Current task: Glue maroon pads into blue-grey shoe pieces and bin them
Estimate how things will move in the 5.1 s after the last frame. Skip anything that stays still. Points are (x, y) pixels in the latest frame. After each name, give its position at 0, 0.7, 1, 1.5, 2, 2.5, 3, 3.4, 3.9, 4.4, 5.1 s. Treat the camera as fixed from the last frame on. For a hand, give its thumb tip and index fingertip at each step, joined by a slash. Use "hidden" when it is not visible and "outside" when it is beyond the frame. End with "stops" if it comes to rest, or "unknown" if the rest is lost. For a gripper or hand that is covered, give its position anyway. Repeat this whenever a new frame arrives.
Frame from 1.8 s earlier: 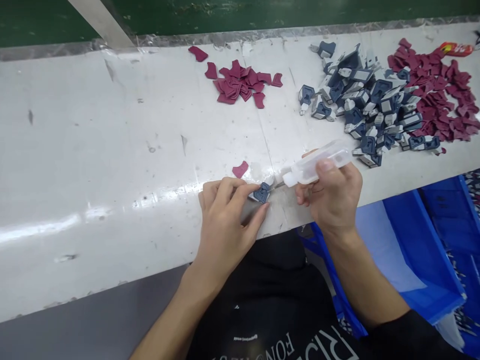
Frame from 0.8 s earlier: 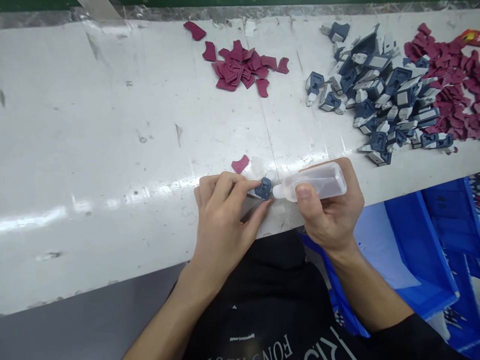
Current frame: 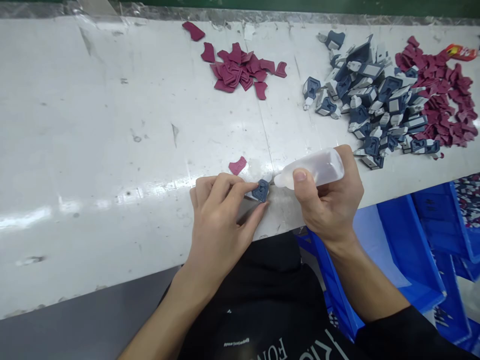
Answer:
translucent glue bottle: (313, 170) (308, 169) (307, 177) (320, 170) (311, 170) (314, 171) (319, 155) (322, 139) (324, 152) stops
maroon pad: (237, 166) (237, 166) (237, 166) (237, 166) (237, 166) (237, 166) (237, 166) (237, 168) (263, 198) (278, 192) (261, 195)
left hand: (261, 200)/(259, 190) (259, 200)/(260, 191) (259, 200)/(259, 190) (259, 200)/(260, 191) (260, 199)/(259, 190) (259, 199)/(261, 190) (267, 205)/(259, 194) (239, 171)/(237, 167) (261, 200)/(264, 201) (263, 205)/(256, 185) (265, 199)/(262, 197)
right hand: (291, 168)/(316, 182) (289, 169)/(311, 178) (286, 177)/(305, 184) (300, 170)/(316, 180) (291, 170)/(314, 181) (293, 169)/(315, 181) (306, 159)/(333, 145) (304, 153)/(320, 127) (322, 174)/(337, 155) (274, 179)/(275, 183) (256, 181)/(265, 188)

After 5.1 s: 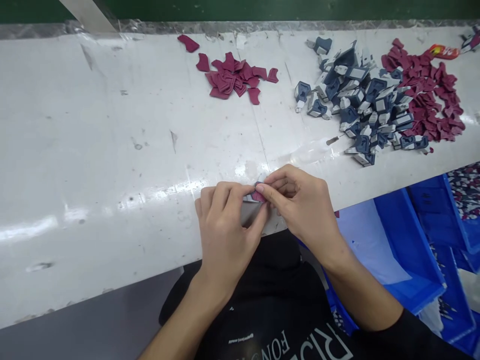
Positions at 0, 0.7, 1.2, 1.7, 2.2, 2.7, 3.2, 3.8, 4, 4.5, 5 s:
blue-grey shoe piece: (253, 194) (254, 194) (254, 194) (272, 205) (278, 211) (285, 212) (291, 222) (287, 227) (287, 218) (287, 221) (281, 213)
maroon pad: (257, 195) (258, 188) (259, 191) (269, 213) (275, 215) (287, 214) (292, 221) (298, 230) (291, 221) (286, 213) (282, 206)
left hand: (262, 199)/(259, 197) (259, 200)/(259, 197) (260, 202)/(258, 197) (281, 218)/(275, 206) (289, 220)/(274, 218) (288, 215)/(281, 236) (291, 228)/(283, 244) (291, 229)/(285, 243) (285, 221)/(277, 238) (291, 228)/(286, 240) (280, 208)/(274, 231)
right hand: (252, 182)/(261, 188) (249, 187)/(261, 179) (254, 187)/(264, 176) (263, 205)/(281, 199) (269, 215)/(276, 220) (285, 219)/(302, 230) (280, 224)/(292, 233) (297, 192)/(286, 225) (299, 200)/(286, 221) (281, 210)/(285, 223) (271, 228)/(290, 217)

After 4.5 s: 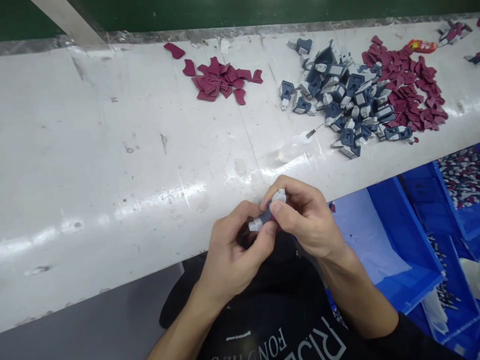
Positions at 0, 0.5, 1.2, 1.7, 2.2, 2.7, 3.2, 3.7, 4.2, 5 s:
translucent glue bottle: (296, 146) (296, 146) (296, 146) (296, 146) (296, 146) (296, 146) (296, 146) (308, 147) (297, 135) (292, 128)
blue-grey shoe piece: (268, 211) (264, 205) (272, 206) (270, 201) (335, 204) (331, 204) hidden hidden hidden hidden
maroon pad: (270, 205) (267, 199) (275, 215) hidden hidden hidden hidden hidden hidden hidden
blue-grey shoe piece: (287, 93) (287, 93) (287, 93) (287, 93) (287, 93) (287, 93) (273, 101) (238, 165) (236, 166) (242, 167)
left hand: (277, 219)/(272, 231) (265, 200)/(262, 224) (273, 201)/(275, 214) (281, 200)/(276, 203) (259, 193)/(246, 182) (245, 128)/(244, 112) (279, 104)/(279, 93) (236, 174)/(234, 172) (243, 173)/(238, 168) (251, 174)/(243, 168)
right hand: (261, 201)/(269, 215) (256, 219)/(276, 209) (273, 217)/(281, 221) (268, 216)/(272, 212) (340, 206)/(336, 211) (337, 193)/(340, 202) (324, 183)/(327, 178) (299, 155)/(294, 153) (311, 107)/(308, 147) (278, 111)/(280, 142)

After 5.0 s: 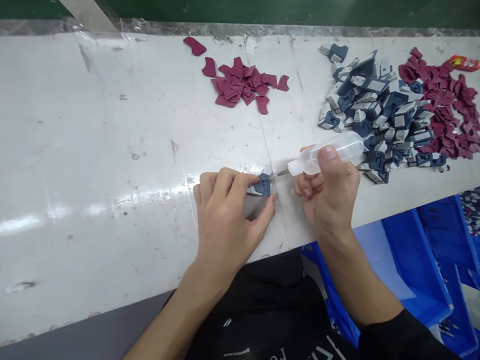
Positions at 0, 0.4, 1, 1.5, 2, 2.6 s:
translucent glue bottle: (330, 154) (331, 156) (319, 169) (309, 169) (308, 171) (313, 168)
left hand: (268, 193)/(261, 186) (266, 194)/(260, 184) (257, 198)/(262, 189) (259, 195)/(261, 188) stops
right hand: (320, 135)/(310, 165) (328, 136)/(309, 164) (300, 160)/(308, 177) (288, 166)/(303, 179) (284, 169)/(300, 179) (293, 163)/(306, 177)

